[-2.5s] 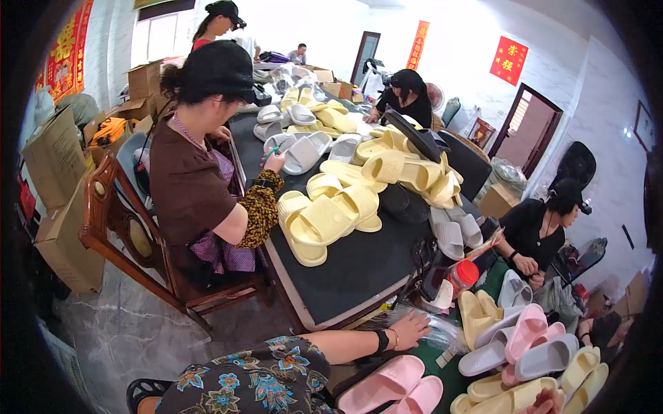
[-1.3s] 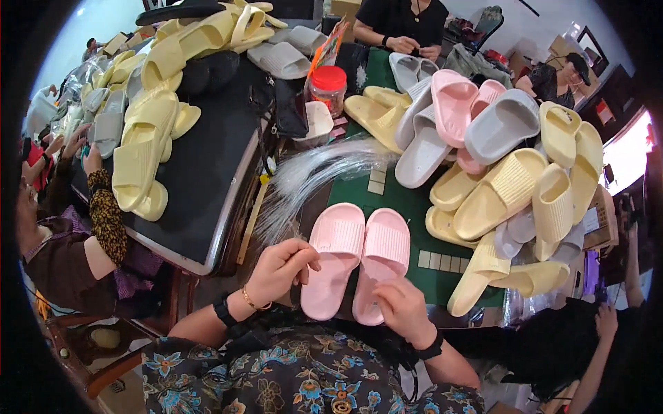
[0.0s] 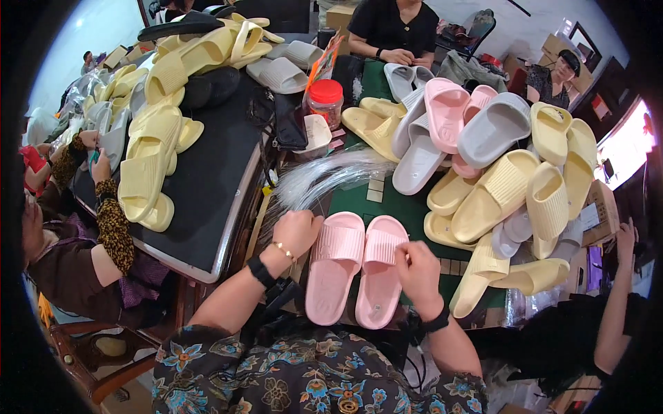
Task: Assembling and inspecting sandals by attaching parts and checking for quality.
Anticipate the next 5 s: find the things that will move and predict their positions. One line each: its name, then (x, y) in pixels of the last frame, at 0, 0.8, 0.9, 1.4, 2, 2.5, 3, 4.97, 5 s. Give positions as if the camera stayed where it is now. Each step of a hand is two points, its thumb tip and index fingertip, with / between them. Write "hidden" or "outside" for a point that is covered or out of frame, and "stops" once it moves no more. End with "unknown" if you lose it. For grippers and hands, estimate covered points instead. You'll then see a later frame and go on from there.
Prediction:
pink slide sandal: (334, 267) (333, 284) (336, 286) (328, 291) (331, 288) (335, 283) stops
pink slide sandal: (380, 271) (378, 264) (380, 264) (370, 285) (375, 287) (377, 283) (383, 269) stops
thin clear plastic tie: (358, 238) (364, 227) (365, 226) (369, 219) (370, 229) (371, 226) (362, 225) (376, 225) (375, 223)
left hand: (319, 218)/(309, 224) (331, 227)/(331, 225) (336, 229)/(334, 227) (359, 224)/(360, 223) (365, 233)/(364, 229) (358, 228)/(357, 227) (358, 226)/(356, 224) (374, 229)/(372, 227) (374, 226)/(371, 224)
right hand: (400, 253)/(402, 252) (410, 235)/(412, 230) (411, 233)/(413, 228) (378, 224)/(378, 214) (375, 231)/(373, 228) (389, 225)/(386, 222) (347, 311)/(354, 304) (368, 288)/(374, 273) (368, 287)/(374, 272)

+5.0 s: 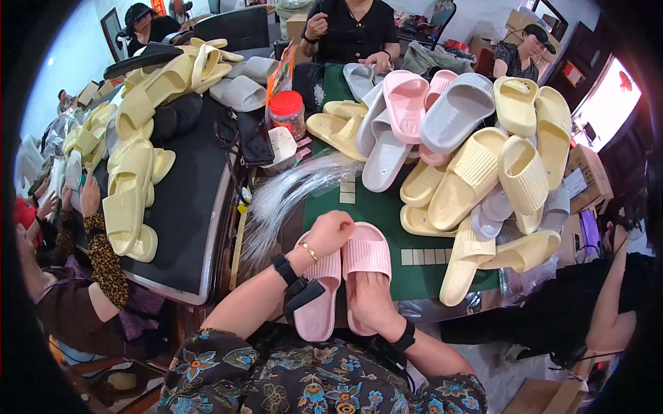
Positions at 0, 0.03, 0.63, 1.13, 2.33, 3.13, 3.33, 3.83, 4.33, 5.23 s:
pink slide sandal: (367, 269) (366, 269) (366, 270) (365, 277) (362, 265) (361, 271) (357, 271) (360, 286) (361, 288) (364, 294)
left hand: (352, 229)/(350, 227) (351, 226)/(348, 225) (353, 226)/(352, 225) (345, 229)/(344, 227) (352, 229)/(350, 228) (351, 227)/(349, 228) (349, 227)/(348, 227) (343, 232)/(343, 231) (341, 236)/(339, 234) (350, 235)/(349, 234)
right hand: (354, 287)/(358, 272) (354, 287)/(358, 271) (351, 285)/(352, 274) (377, 236)/(373, 229) (362, 227)/(362, 229) (360, 226)/(358, 231) (357, 227)/(356, 231) (358, 230)/(357, 231) (350, 235)/(351, 236) (357, 235)/(356, 236)

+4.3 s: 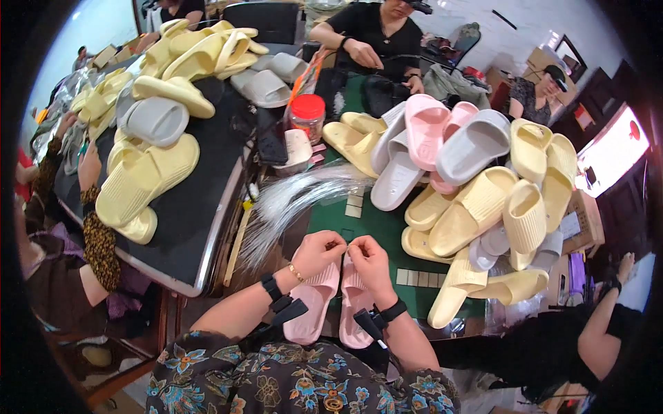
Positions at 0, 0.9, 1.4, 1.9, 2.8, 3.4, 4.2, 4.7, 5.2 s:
pink slide sandal: (314, 293) (317, 301) (315, 296) (316, 296) (315, 288) (348, 266) (553, 239) stops
pink slide sandal: (355, 300) (359, 304) (362, 302) (365, 299) (366, 290) (398, 251) (564, 255) stops
yellow slide sandal: (133, 186) (133, 186) (133, 186) (133, 186) (133, 186) (125, 180) (194, 224) (291, 257) (311, 276)
yellow slide sandal: (173, 160) (173, 160) (173, 160) (173, 160) (173, 160) (168, 161) (278, 229) (369, 278) (373, 286)
left hand: (343, 247)/(341, 245) (352, 247)/(351, 246) (352, 245)/(349, 244) (354, 249)/(353, 245) (118, 216)/(101, 213) (96, 206)/(103, 201) (141, 228)/(146, 208) (239, 238)/(249, 228) (298, 228)/(292, 209)
right hand: (352, 247)/(352, 248) (358, 248)/(357, 249) (357, 243)/(357, 245) (363, 241)/(361, 243) (346, 314)/(356, 313) (379, 277)/(386, 279) (561, 237)/(562, 238) (393, 287)/(398, 265) (402, 256)/(402, 230)

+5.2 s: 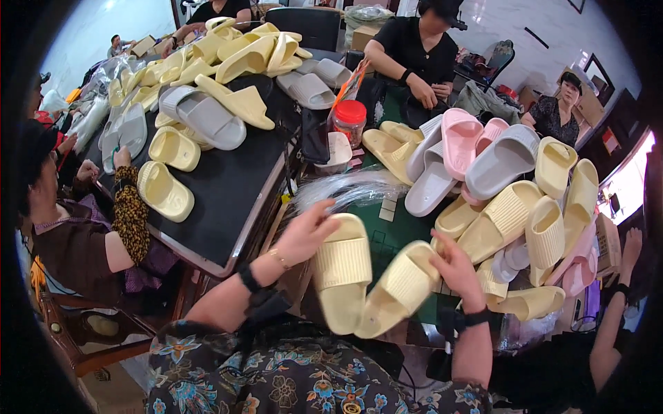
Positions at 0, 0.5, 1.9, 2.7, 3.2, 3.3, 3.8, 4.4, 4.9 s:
yellow slide sandal: (342, 271) (349, 276) (349, 276) (349, 276) (349, 276) (349, 276) (349, 276) (349, 276) (349, 284)
yellow slide sandal: (399, 290) (388, 289) stops
thin clear plastic tie: hidden hidden (377, 260) (350, 346) (368, 345) (368, 345) (371, 283) (374, 246) (385, 231)
left hand: (336, 223)/(332, 206) (350, 249)/(345, 236) (348, 252)/(351, 248) (325, 355)/(329, 350) (347, 362)/(349, 356) (345, 360)/(348, 354) (347, 298)/(355, 290) (342, 227)/(341, 221) (374, 235)/(373, 231)
right hand: (430, 262)/(433, 237) (402, 284)/(416, 261) (403, 283)/(412, 261) (360, 352)/(369, 350) (370, 348)/(378, 347) (371, 346)/(378, 345) (386, 300)/(386, 287) (406, 251)/(409, 250) (394, 235)/(393, 233)

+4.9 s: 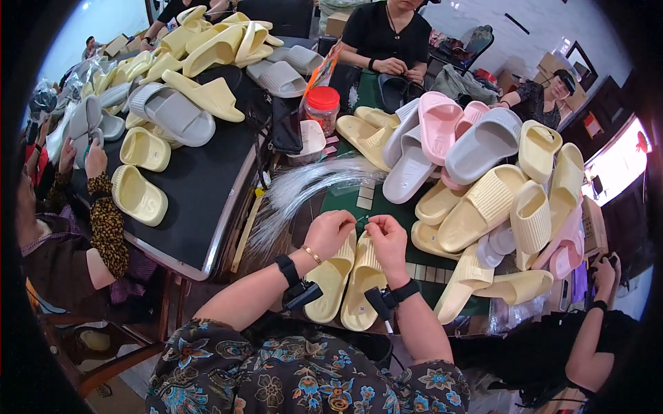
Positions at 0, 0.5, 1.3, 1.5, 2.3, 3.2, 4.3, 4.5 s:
yellow slide sandal: (329, 277) (329, 278) (328, 280) (329, 278) (335, 291) (329, 284) stops
yellow slide sandal: (365, 282) (363, 283) (361, 285) (362, 283) (370, 280) (364, 261) (366, 285) (366, 285)
right hand: (371, 224)/(370, 221) (370, 225)/(370, 228) (368, 227)/(368, 231) (369, 227)/(369, 231) (374, 225)/(375, 229) (370, 231)/(371, 235) (355, 233)/(356, 233) (353, 233)/(355, 232)

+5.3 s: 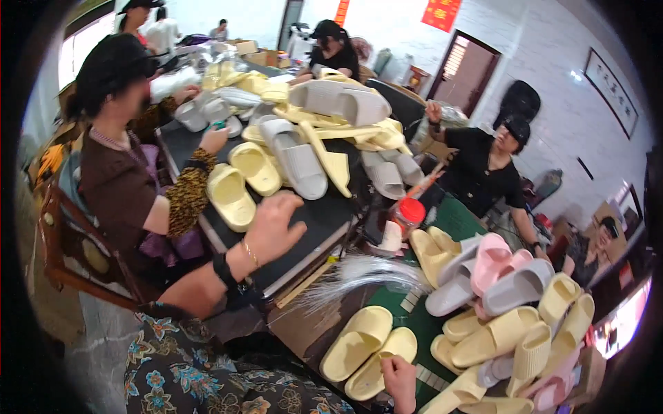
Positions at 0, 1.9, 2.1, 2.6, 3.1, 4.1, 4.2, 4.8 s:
yellow slide sandal: (356, 343) (565, 370) (529, 404) stops
yellow slide sandal: (231, 197) (294, 229) (369, 296) (341, 324) (356, 335) stops
yellow slide sandal: (255, 169) (366, 239) (444, 324) (372, 351) (386, 356) stops
left hand: (302, 227)/(299, 205) (287, 205)/(299, 193) (367, 291)/(370, 291) (353, 347)/(344, 336) (364, 356)/(365, 347) (362, 287)/(359, 280) (359, 282)/(356, 278) (356, 276)/(352, 276)
right hand: (386, 356)/(386, 361) (571, 376)/(576, 368) (521, 374)/(532, 357) (386, 368)/(414, 353) (399, 365)/(415, 350) (372, 363)/(375, 361) stops

